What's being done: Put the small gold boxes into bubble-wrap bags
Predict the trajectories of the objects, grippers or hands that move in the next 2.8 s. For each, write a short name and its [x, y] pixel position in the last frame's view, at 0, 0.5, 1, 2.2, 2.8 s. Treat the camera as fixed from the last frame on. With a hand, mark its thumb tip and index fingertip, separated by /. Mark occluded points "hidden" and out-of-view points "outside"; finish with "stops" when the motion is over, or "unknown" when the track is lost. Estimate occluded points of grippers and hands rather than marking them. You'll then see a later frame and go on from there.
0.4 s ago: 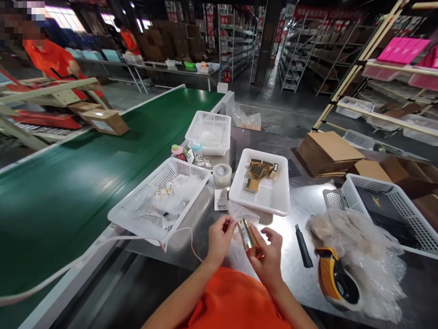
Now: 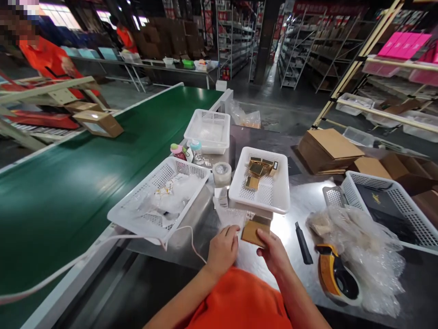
small gold box: [256, 230] [242, 238] [249, 228] [264, 240] [255, 240]
clear bubble-wrap bag: [231, 219] [229, 223] [233, 223] [238, 227] [238, 219]
left hand: [234, 237]/[242, 231] [234, 225]/[238, 228] [234, 238]/[237, 240] [233, 232]/[235, 235] [244, 227]/[246, 231]
right hand: [255, 230]/[254, 231] [242, 247]/[243, 235] [252, 228]/[252, 232] [265, 240]/[262, 238] [258, 248]/[258, 242]

